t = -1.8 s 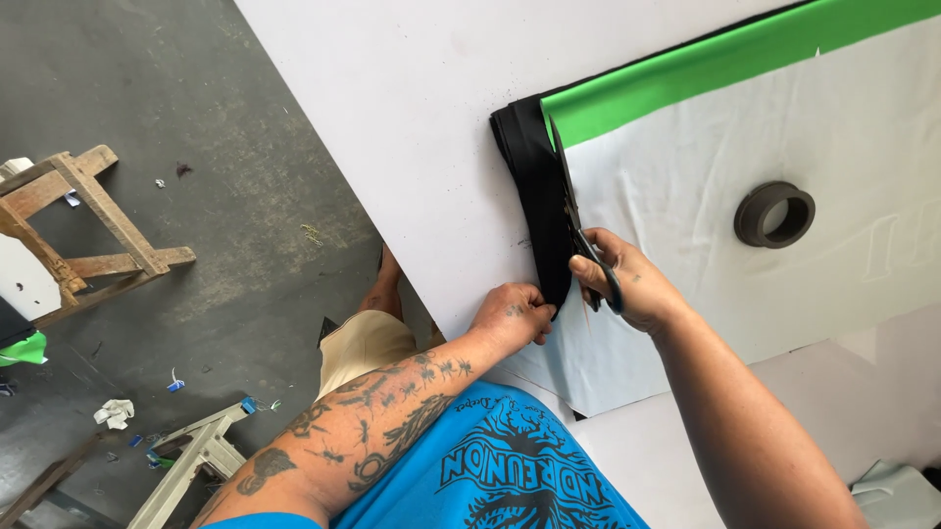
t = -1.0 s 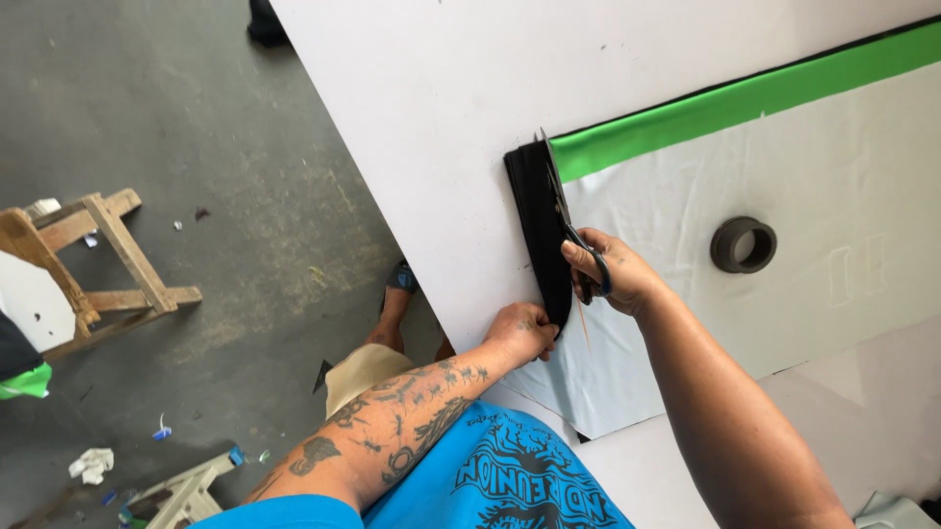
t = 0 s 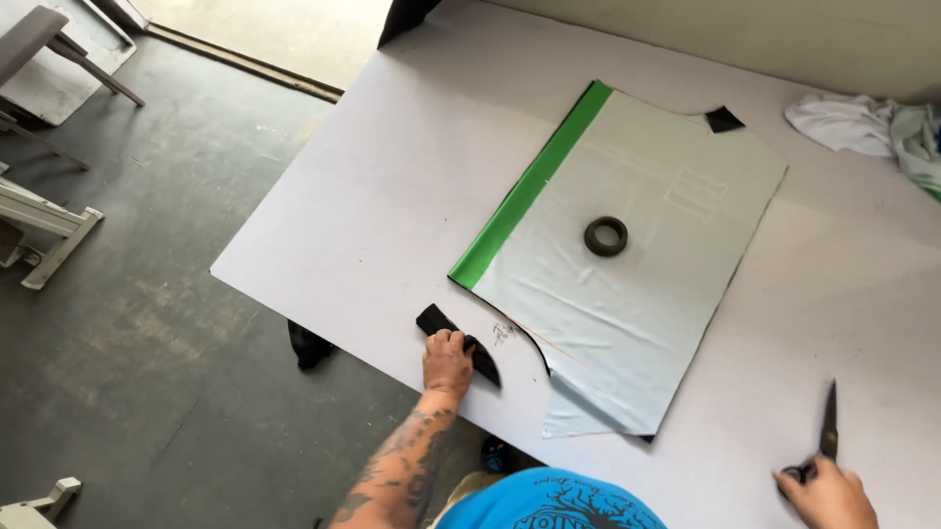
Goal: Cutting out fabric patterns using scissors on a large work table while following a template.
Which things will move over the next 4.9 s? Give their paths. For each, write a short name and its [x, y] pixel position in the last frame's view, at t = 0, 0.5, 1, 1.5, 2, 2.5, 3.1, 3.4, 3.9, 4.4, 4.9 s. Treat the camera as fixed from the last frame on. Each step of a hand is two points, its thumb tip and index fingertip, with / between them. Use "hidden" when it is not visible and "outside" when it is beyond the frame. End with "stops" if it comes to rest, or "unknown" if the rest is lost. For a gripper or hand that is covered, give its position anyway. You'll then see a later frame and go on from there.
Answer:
black tailor's scissors: [828, 441] [827, 456] [827, 456] [827, 456] [827, 456] [838, 455] [874, 454] [900, 488] [796, 483] [701, 470] [689, 469]
curved black fabric offcut: [459, 344] outside outside hidden hidden hidden hidden hidden hidden hidden hidden
pale template with green stripe: [625, 257] [625, 257] [586, 290] [582, 297] [583, 285] [662, 320] stops
large black fabric panel: [647, 438] [647, 438] [647, 438] [647, 438] [647, 438] [647, 438] [595, 378] [605, 378] [596, 388] stops
left hand: [472, 346]/[462, 338] outside/[694, 512] [541, 447]/[552, 422] [550, 422]/[546, 423] [624, 379]/[626, 362] [635, 457]/[632, 435] [645, 431]/[636, 421] [665, 426]/[662, 421] [626, 490]/[621, 477] [639, 453]/[643, 460] [640, 440]/[644, 449]
right hand: [776, 470]/[807, 475] outside outside outside outside [812, 501]/[837, 489] [891, 506]/[882, 480] outside/[900, 505] [813, 516]/[795, 504] [730, 508]/[716, 489] [712, 513]/[703, 494]

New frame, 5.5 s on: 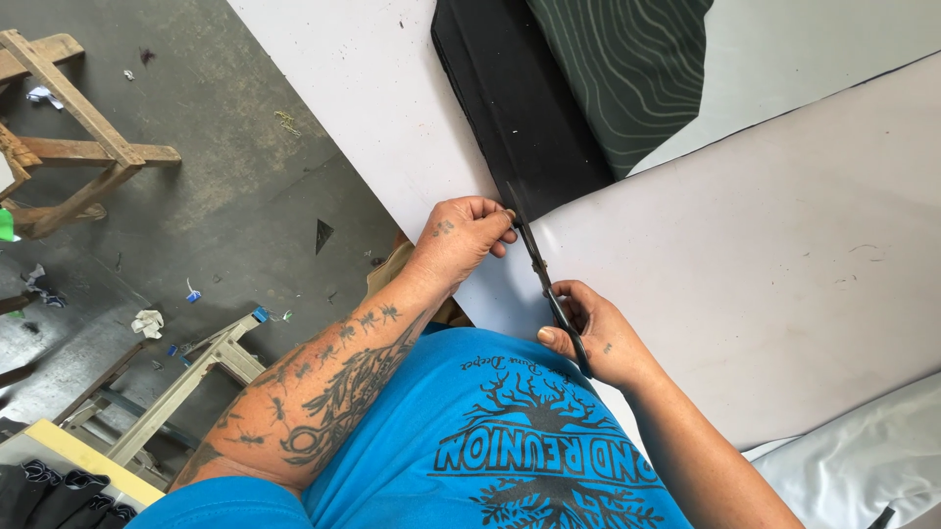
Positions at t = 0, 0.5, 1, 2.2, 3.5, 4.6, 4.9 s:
black tailor's scissors: [543, 276] [544, 276] [540, 263] [526, 212] [511, 154] [757, 297] [758, 320]
large black fabric panel: [522, 110] [518, 117] [521, 109] [518, 75] [525, 62] [523, 100] [523, 100]
thin black fabric strip: hidden hidden hidden [487, 156] [483, 130] [530, 304] [663, 436]
left hand: [509, 216]/[513, 222] [509, 217]/[515, 225] [507, 220]/[513, 226] [497, 219]/[505, 230] [503, 219]/[507, 237] [554, 397]/[553, 396] [626, 509]/[609, 499]
right hand: [531, 333]/[543, 302] [527, 334]/[542, 305] [527, 320]/[538, 289] [513, 266]/[520, 244] [485, 205]/[503, 191] [702, 320]/[732, 334] [591, 457]/[634, 387]

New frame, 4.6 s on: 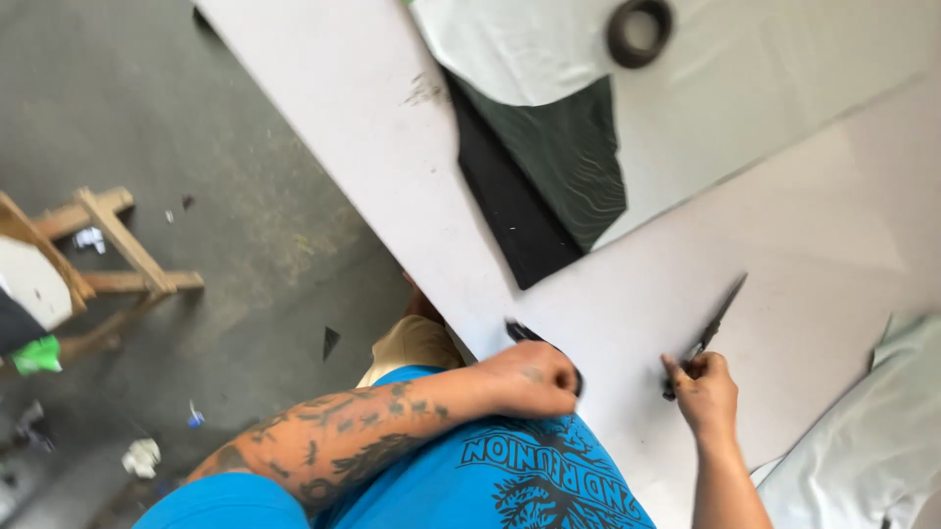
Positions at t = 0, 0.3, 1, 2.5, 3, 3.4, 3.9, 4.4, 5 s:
black tailor's scissors: [704, 338] [713, 357] stops
thin black fabric strip: [538, 341] [647, 425] hidden hidden hidden hidden hidden hidden hidden
black fabric remnant: hidden hidden hidden outside outside [898, 451] [761, 520] [830, 256] [839, 242]
left hand: [565, 402]/[565, 407] [628, 468]/[618, 471] [808, 92]/[837, 17] [721, 313]/[759, 265] [730, 311]/[768, 264] [811, 337]/[859, 269] [745, 430]/[741, 423] [743, 298]/[772, 240] [703, 301]/[729, 247]
right hand: [667, 360]/[693, 368] [602, 462]/[622, 400] [611, 523]/outside outside unknown

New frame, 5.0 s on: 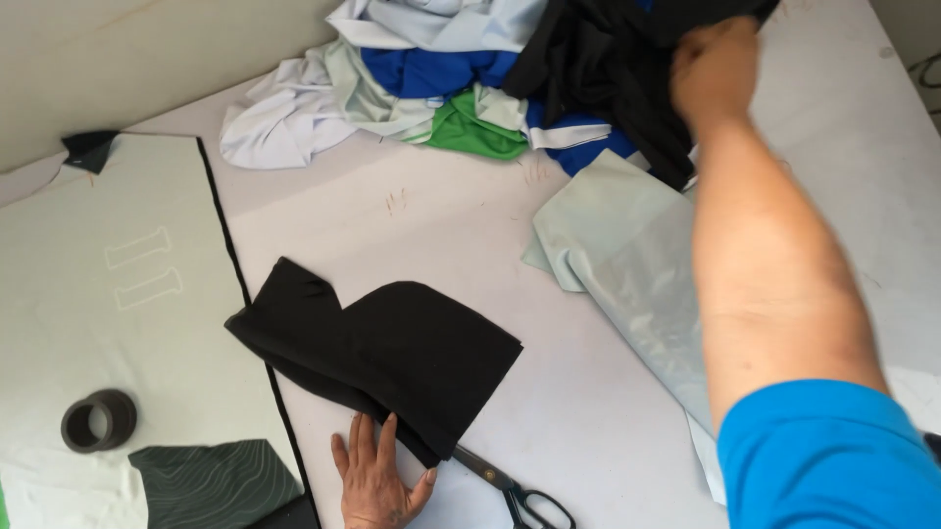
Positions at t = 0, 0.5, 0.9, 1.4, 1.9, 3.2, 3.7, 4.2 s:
black fabric scrap: [698, 18] [628, 213] [559, 403] outside [399, 509] [491, 406] stops
small black fabric scrap: hidden [589, 43] [589, 43] [589, 43] [588, 47] [454, 310] [411, 315] hidden
notched black fabric piece: hidden hidden hidden hidden hidden [613, 131] [750, 18] outside
left hand: [436, 469]/[390, 416] [431, 461]/[388, 410] [463, 526]/[392, 461] outside/[431, 506] [433, 514]/[414, 460] [384, 427]/[360, 392] outside/[332, 502] outside

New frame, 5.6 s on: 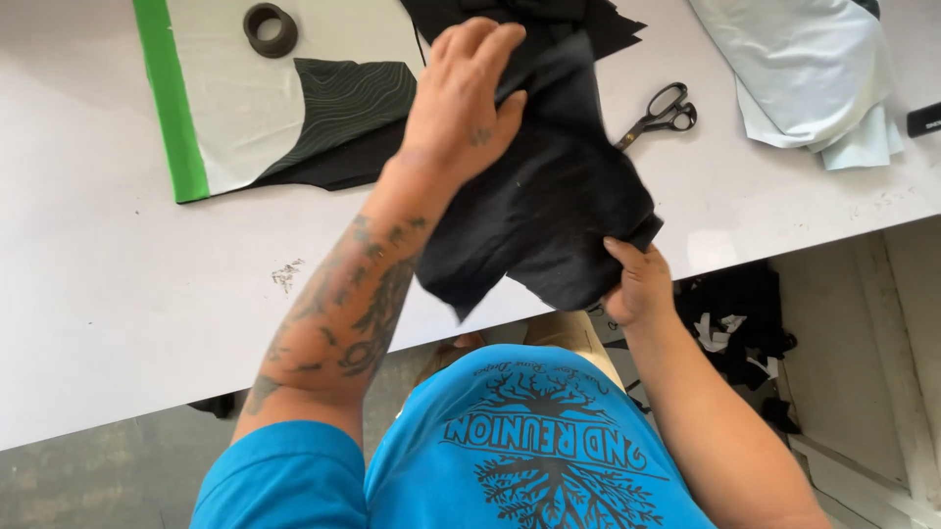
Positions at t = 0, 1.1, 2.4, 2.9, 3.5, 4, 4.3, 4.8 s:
notched black fabric piece: [537, 206] [502, 239] [504, 244] [508, 249] [490, 278] [408, 241] [421, 254] [452, 262]
left hand: [520, 97]/[520, 31] [441, 266]/[435, 251] [405, 346]/[412, 320] [383, 263]/[378, 255] [388, 294]/[393, 287] [385, 242]/[361, 216] [404, 260]/[382, 239] [436, 262]/[400, 230]
right hand: [605, 241]/[613, 223] [604, 271]/[619, 253] [543, 160]/[541, 158] [530, 139]/[530, 124] [523, 218]/[516, 212] [459, 224]/[454, 203] [471, 254]/[460, 234] [479, 275]/[478, 225]

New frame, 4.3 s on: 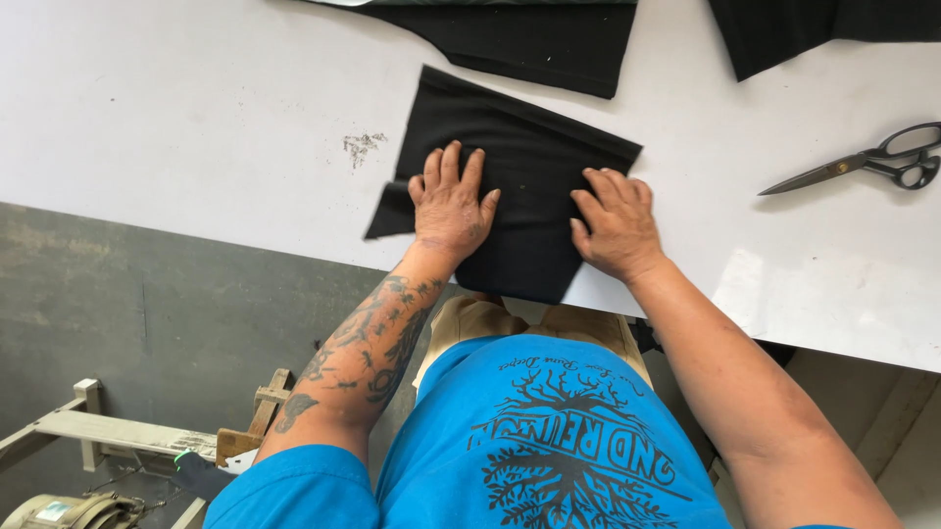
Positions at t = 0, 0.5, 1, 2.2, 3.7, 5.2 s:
black tailor's scissors: [854, 163] [854, 163] [854, 163] [862, 354] [758, 404] [781, 374]
notched black fabric piece: [515, 191] [544, 215] [576, 234] [703, 197] [716, 222] [727, 231]
left hand: [496, 194]/[479, 155] [531, 212]/[505, 154] [595, 212]/[640, 170] [735, 268]/[754, 220] [655, 335]/[670, 300] [759, 313]/[777, 259]
right hand: [573, 220]/[574, 193] [568, 245]/[595, 188] [606, 312]/[623, 280] [816, 381]/[834, 356] [733, 432]/[735, 397] [789, 416]/[744, 367]

